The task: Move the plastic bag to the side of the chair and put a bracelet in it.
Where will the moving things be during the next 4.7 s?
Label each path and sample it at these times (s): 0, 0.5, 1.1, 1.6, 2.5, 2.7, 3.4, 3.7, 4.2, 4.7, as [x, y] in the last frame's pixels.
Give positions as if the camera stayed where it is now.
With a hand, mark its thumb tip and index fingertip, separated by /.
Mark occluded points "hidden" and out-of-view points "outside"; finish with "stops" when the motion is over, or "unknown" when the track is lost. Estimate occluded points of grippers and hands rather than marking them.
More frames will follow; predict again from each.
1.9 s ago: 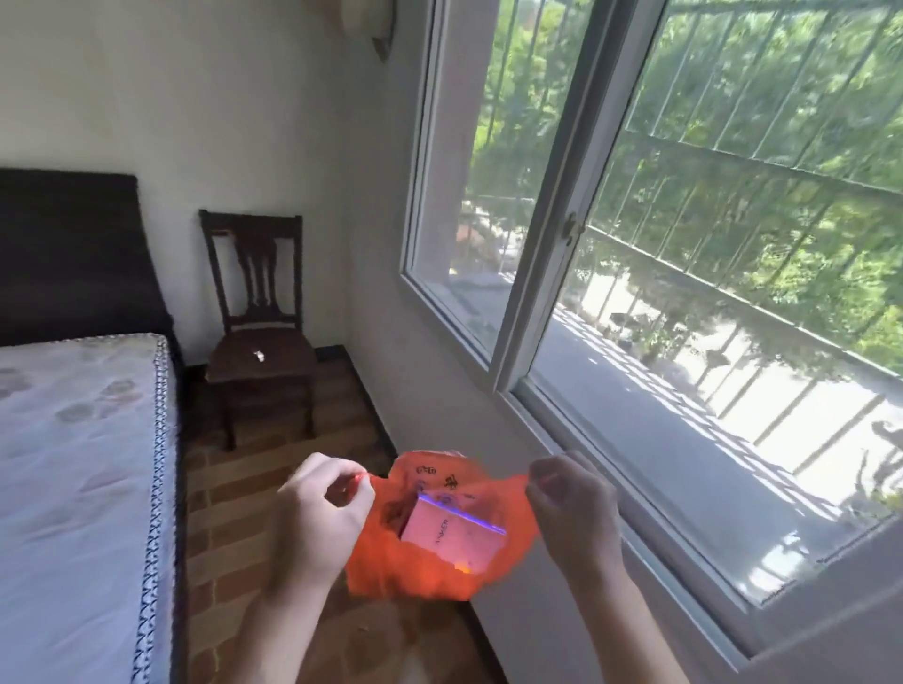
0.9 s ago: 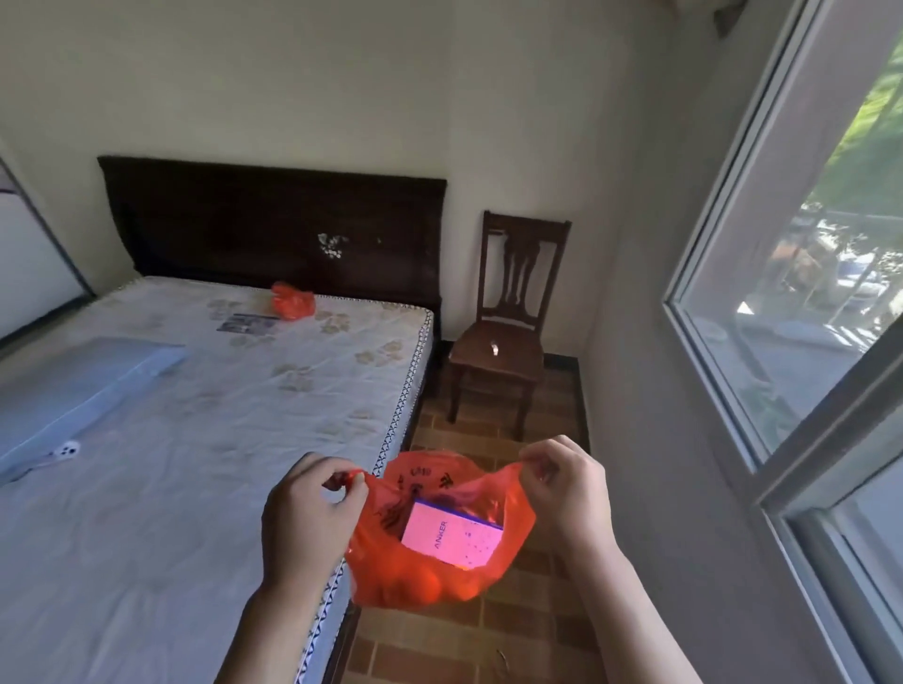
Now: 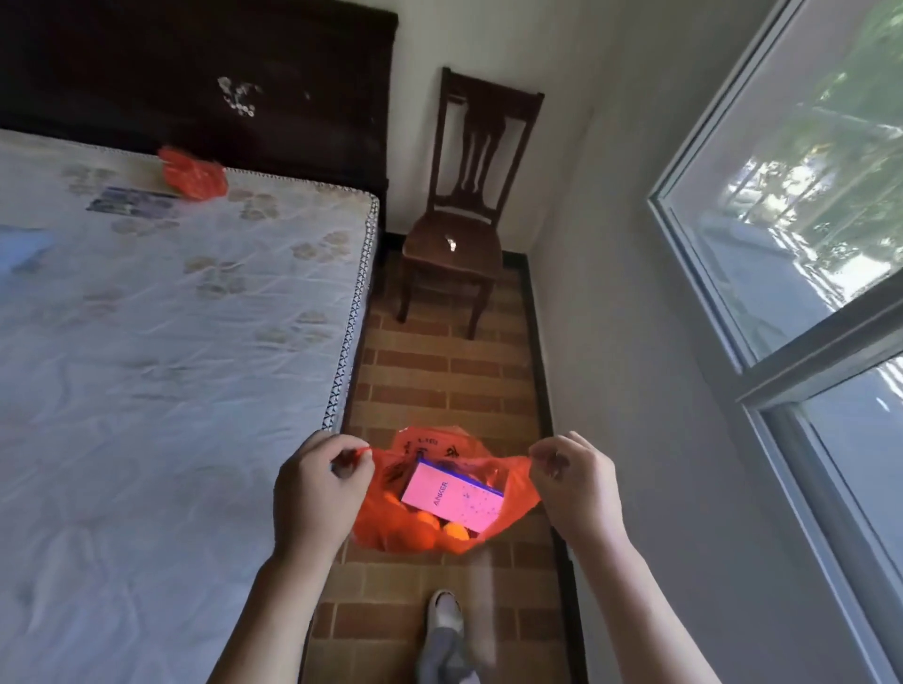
red plastic bag with items: [442, 494] [417, 481] [398, 497] [389, 517] [382, 527] [383, 533] [388, 534] [390, 533] [391, 542] [393, 545]
left hand: [362, 460]/[367, 456] [364, 493]/[367, 486] [373, 508]/[375, 504] [368, 509]/[369, 510] [385, 521]/[380, 494] [386, 526]/[379, 506] [383, 529]/[386, 516] [383, 547]/[385, 509] [386, 542]/[385, 520] [375, 554]/[384, 548]
right hand: [540, 470]/[530, 458] [479, 468]/[470, 459] [432, 490]/[424, 487] [413, 495]/[411, 494] [394, 506]/[397, 482] [400, 520]/[402, 493] [399, 529]/[404, 498] [388, 567]/[388, 536] [391, 584]/[387, 563] [424, 521]/[417, 504]

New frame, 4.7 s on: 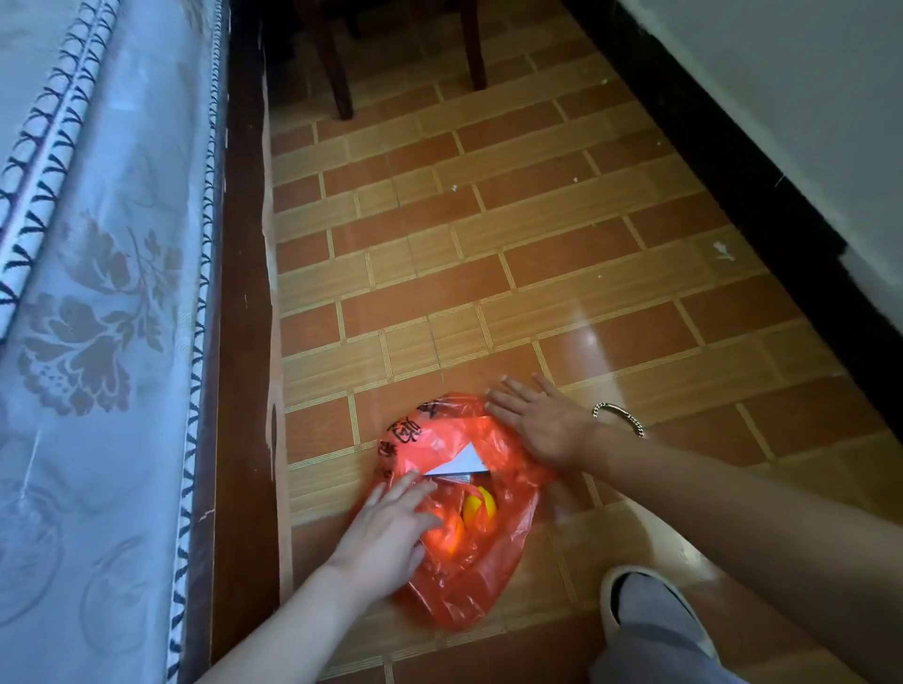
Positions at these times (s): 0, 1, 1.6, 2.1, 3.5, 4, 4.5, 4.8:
red plastic bag with items: [463, 505] [448, 500] [446, 470] [462, 462] [447, 469] stops
beaded metal bracelet: [618, 422] [618, 422] [618, 422] [603, 417] [463, 467] [458, 428] hidden hidden
left hand: [426, 540]/[446, 516] [430, 572]/[451, 532] [442, 530]/[418, 532] [479, 481]/[481, 441] [468, 478]/[461, 454] [431, 487]/[422, 452] [430, 482]/[422, 450] [461, 503]/[444, 460]
right hand: [516, 426]/[488, 398] [483, 463]/[459, 418] [474, 433]/[461, 380] [589, 422]/[592, 377] [483, 472]/[475, 459] [472, 426]/[475, 421] [467, 444]/[461, 430] [500, 444]/[500, 421]

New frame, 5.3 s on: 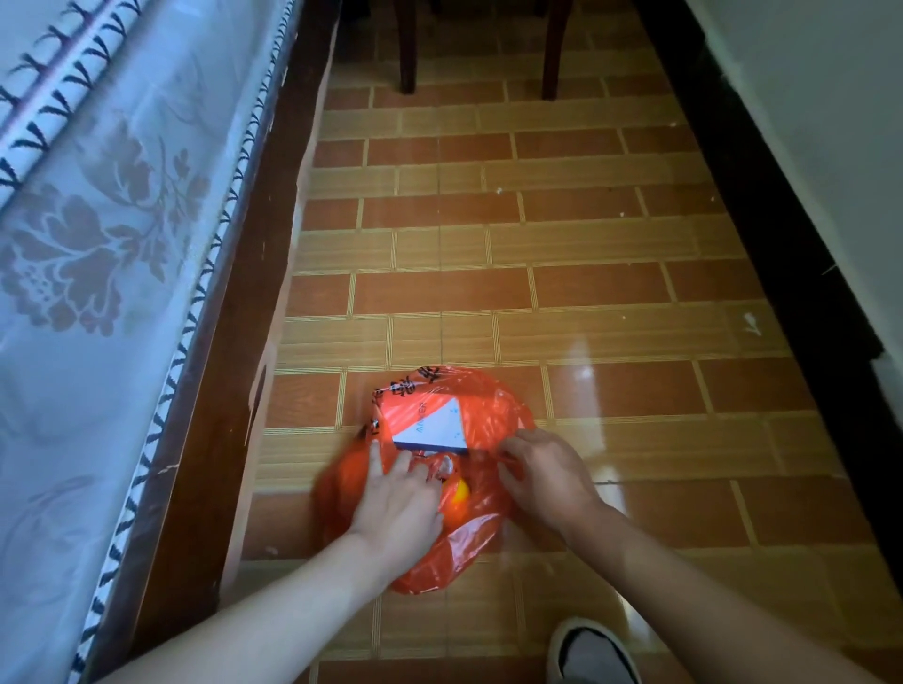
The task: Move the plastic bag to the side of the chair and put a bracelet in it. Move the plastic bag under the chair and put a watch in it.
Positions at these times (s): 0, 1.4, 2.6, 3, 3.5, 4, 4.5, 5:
red plastic bag with items: [435, 477] [438, 448] hidden hidden hidden hidden hidden hidden
left hand: [440, 507]/[433, 481] [447, 451]/[445, 439] unknown
right hand: [502, 466]/[502, 458] [519, 421]/[519, 409] unknown

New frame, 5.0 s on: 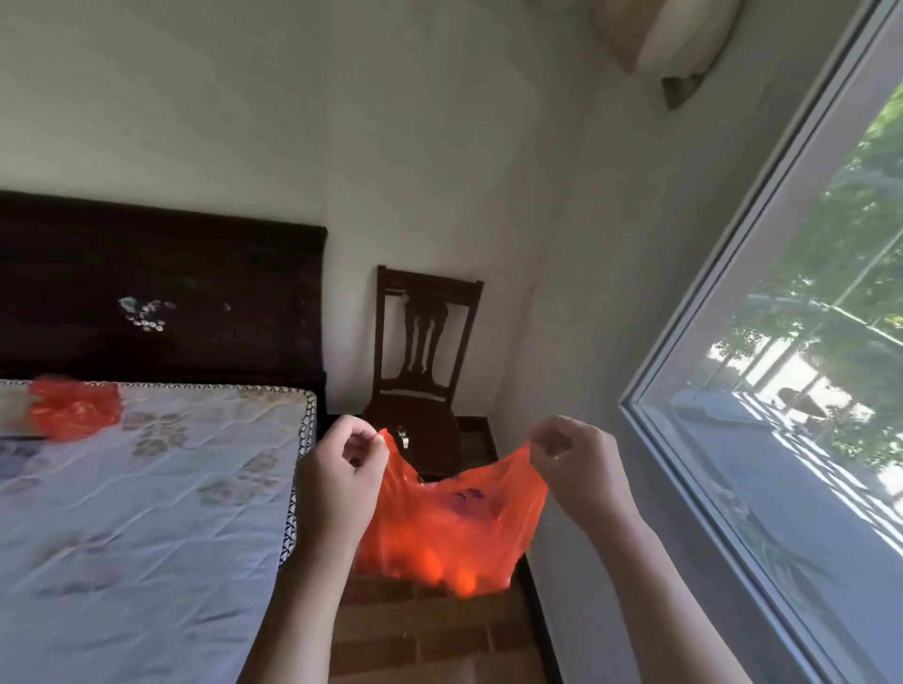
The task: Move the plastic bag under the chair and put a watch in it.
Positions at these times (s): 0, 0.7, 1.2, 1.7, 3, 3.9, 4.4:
red plastic bag with items: [449, 529] [475, 441] [473, 380] [423, 406] [396, 524] [382, 549] [373, 559]
left hand: [377, 441]/[377, 448] [418, 384]/[419, 386] [415, 398]/[418, 393] [385, 411]/[385, 408] [382, 507]/[380, 509] [367, 561]/[376, 551] [375, 575]/[365, 556]
right hand: [541, 454]/[530, 445] [526, 391]/[520, 386] [500, 402]/[500, 392] [457, 421]/[453, 413] [416, 525]/[413, 522] [394, 543]/[392, 536] [388, 574]/[378, 565]

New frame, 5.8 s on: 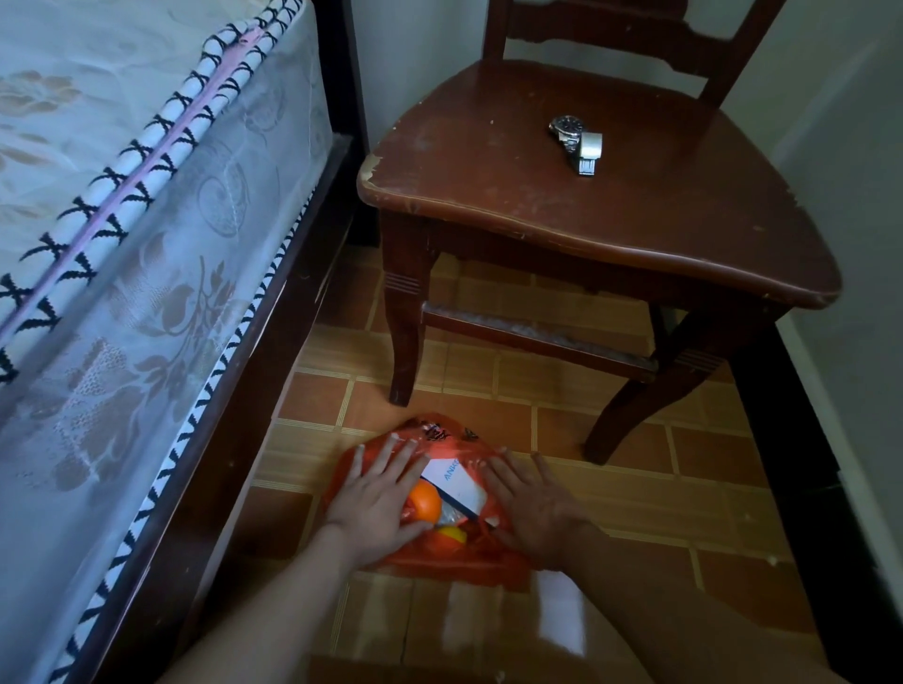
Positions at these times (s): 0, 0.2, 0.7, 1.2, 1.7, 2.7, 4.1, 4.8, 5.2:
red plastic bag with items: [440, 501] [445, 501] [447, 500] [465, 505] stops
silver wristwatch: [577, 142] [577, 142] [577, 142] [577, 142] [577, 142] [557, 181] [477, 468] [461, 505] [461, 523]
left hand: [434, 519]/[426, 447] [437, 508]/[427, 442] [440, 511]/[422, 448] [426, 422]/[411, 368] [497, 223]/[483, 150] [579, 216]/[549, 125] [462, 470]/[477, 458] [443, 503]/[448, 505] [430, 506]/[439, 510]
right hand: [483, 519]/[481, 459] [492, 516]/[493, 457] [508, 525]/[493, 448] [502, 459]/[480, 411] [565, 274]/[536, 221] [588, 195]/[594, 187] [508, 491]/[501, 484] [492, 522]/[484, 511] [490, 532]/[485, 522]

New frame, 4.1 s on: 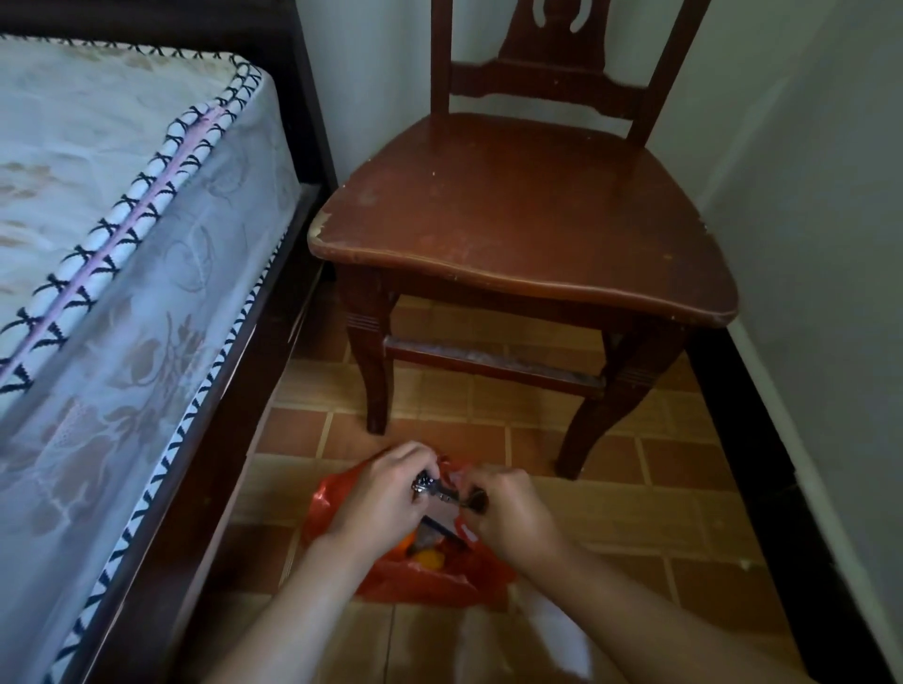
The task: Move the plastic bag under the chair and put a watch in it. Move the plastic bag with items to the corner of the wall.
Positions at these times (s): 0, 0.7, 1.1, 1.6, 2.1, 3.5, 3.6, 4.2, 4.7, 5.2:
red plastic bag with items: [412, 536] [412, 536] [412, 536] [412, 536] [411, 541] [508, 461] [513, 458] hidden hidden hidden
silver wristwatch: [442, 491] [434, 529] [433, 546] [432, 548] [432, 548] hidden hidden hidden hidden hidden
left hand: [427, 494]/[437, 482] [415, 527]/[421, 529] [401, 531]/[409, 534] [377, 506]/[371, 468] [340, 513]/[322, 472] [443, 417]/[440, 411] [442, 429]/[439, 422] [316, 410]/[313, 413] unknown
right hand: [471, 511]/[463, 504] [462, 543]/[455, 532] [460, 553]/[456, 544] [455, 535]/[455, 499] [471, 538]/[461, 494] [554, 411]/[546, 401] [546, 416]/[538, 407] [610, 475]/[593, 449] unknown

